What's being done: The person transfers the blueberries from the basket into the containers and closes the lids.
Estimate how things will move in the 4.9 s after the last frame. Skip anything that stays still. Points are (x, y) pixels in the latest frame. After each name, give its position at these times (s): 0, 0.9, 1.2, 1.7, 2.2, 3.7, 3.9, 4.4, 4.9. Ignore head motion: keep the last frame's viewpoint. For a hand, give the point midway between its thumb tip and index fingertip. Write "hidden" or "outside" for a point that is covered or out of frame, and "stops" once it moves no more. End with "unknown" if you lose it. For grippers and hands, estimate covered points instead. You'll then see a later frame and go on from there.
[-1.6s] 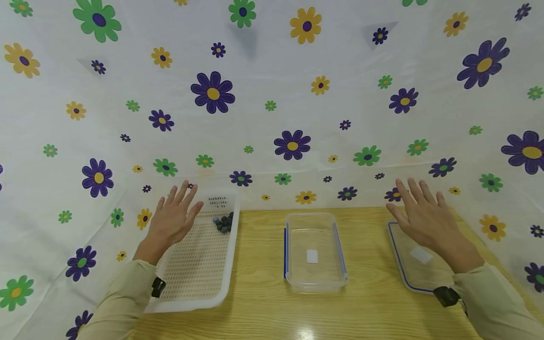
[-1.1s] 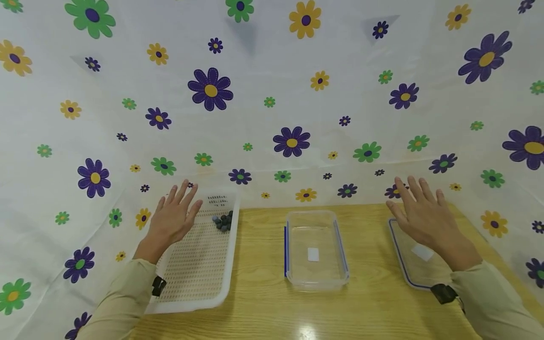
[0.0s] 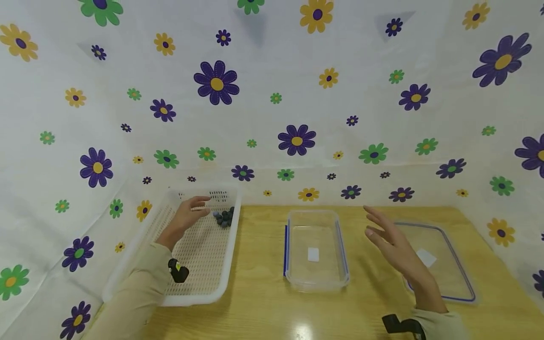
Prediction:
dark blueberry: hidden hidden (219, 222) (219, 221) (219, 208) (282, 217) (290, 220) (304, 229) (309, 238)
left hand: (213, 203) (223, 221) (223, 222) (223, 221) (225, 207) (283, 216) (292, 220) (305, 229) (311, 237)
right hand: (365, 217) (342, 236) stops

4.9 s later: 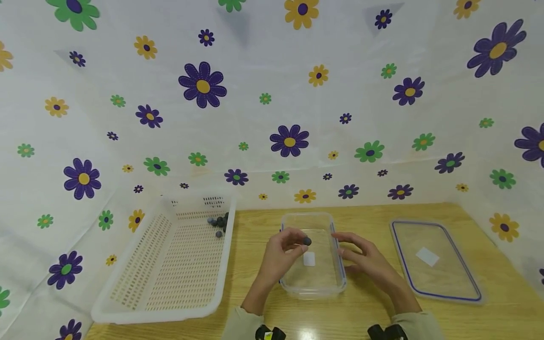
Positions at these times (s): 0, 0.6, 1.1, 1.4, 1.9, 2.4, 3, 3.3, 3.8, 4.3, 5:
dark blueberry: (307, 241) (298, 242) (291, 242) stops
blueberry: (218, 234) (218, 234) (218, 234) (218, 234) (218, 234) (218, 234) (218, 225) (217, 220) (216, 213) (226, 207) (261, 220)
left hand: (308, 240) (308, 240) (285, 231) (244, 203) (212, 195) (221, 221) (228, 230) (227, 229) (221, 210) (231, 204) (265, 216)

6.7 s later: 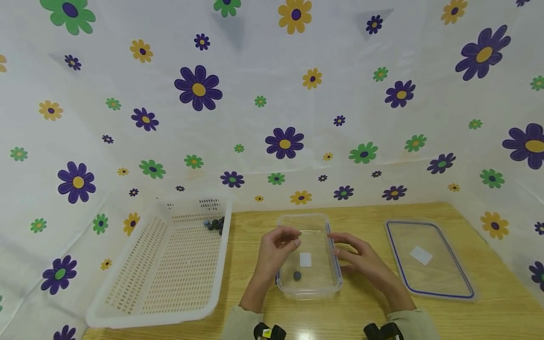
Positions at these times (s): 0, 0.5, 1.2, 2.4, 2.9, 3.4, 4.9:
pale blueberry: (207, 223) (207, 223) (207, 223) (207, 223) (206, 225) (201, 219) (248, 210)
left hand: (301, 236) (288, 226) (222, 194) (207, 219) (210, 224) (207, 215) (254, 209)

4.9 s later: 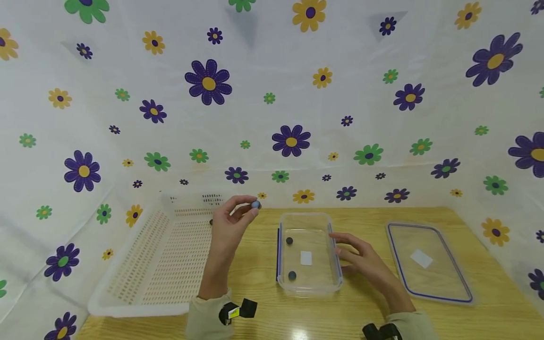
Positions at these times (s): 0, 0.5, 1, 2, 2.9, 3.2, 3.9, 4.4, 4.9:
pale blueberry: (256, 205) (273, 209) (290, 222) (302, 233) (292, 233) stops
left hand: (259, 205) (276, 209) (293, 221) (305, 231) (300, 223) (285, 211) (228, 192) (218, 200) (216, 218)

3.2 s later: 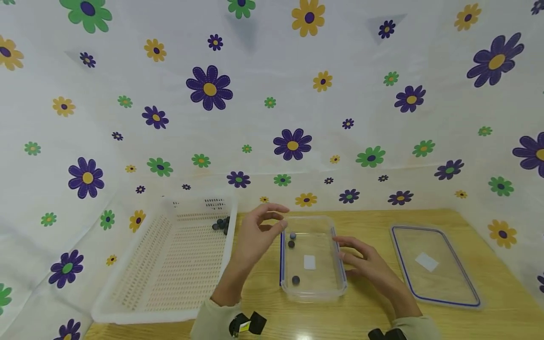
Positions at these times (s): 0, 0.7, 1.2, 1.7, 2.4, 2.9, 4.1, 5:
blueberry: (215, 227) (215, 227) (215, 227) (215, 227) (216, 226) (211, 210) (252, 206) (279, 213)
left hand: (287, 215) (230, 197) (220, 204) (219, 222) (218, 223) (214, 209) (251, 206) (280, 213)

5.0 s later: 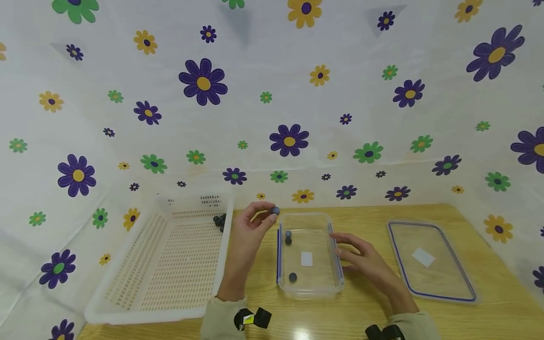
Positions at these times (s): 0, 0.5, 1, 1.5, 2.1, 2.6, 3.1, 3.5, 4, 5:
blueberry: (275, 211) (290, 223) (297, 229) (327, 266) stops
left hand: (277, 211) (290, 221) (297, 228) (297, 228) (287, 221) (240, 206) (215, 200) (218, 214) (222, 223) (220, 218)

